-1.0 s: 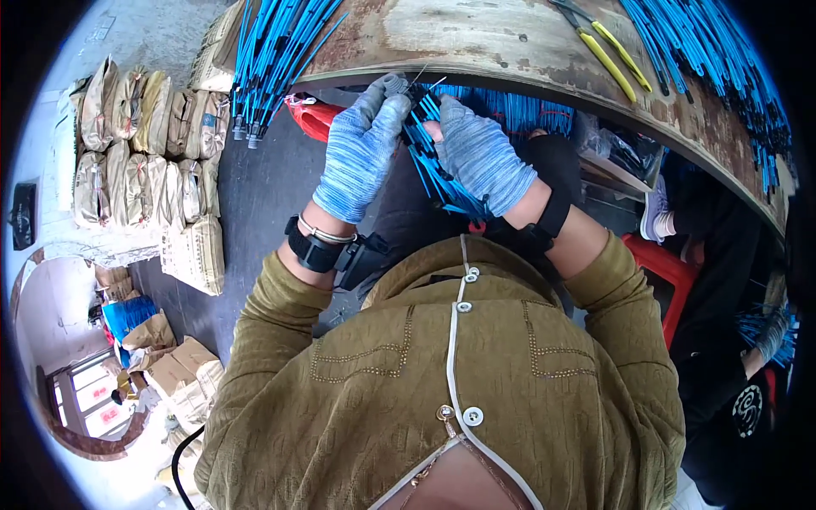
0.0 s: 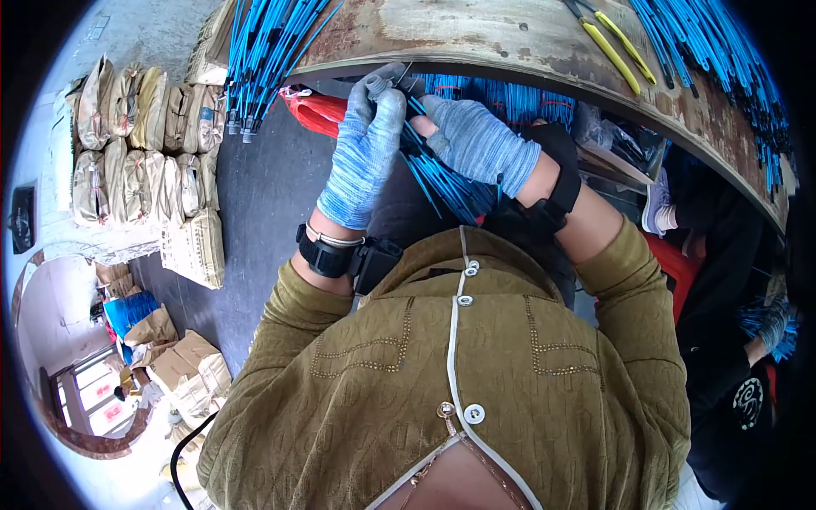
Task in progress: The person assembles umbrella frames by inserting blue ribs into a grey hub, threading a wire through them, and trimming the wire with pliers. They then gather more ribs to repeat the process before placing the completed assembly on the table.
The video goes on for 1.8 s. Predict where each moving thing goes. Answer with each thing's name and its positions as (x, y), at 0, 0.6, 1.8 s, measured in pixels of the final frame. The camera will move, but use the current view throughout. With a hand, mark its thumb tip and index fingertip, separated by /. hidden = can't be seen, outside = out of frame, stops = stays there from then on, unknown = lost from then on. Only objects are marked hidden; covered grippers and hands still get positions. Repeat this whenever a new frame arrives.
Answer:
yellow-handled pliers: (608, 41) (608, 41) (630, 12)
left hand: (408, 98)/(401, 77) (432, 154)/(425, 108) (456, 125)/(462, 100)
right hand: (411, 124)/(422, 119) (436, 154)/(429, 131) (611, 21)/outside

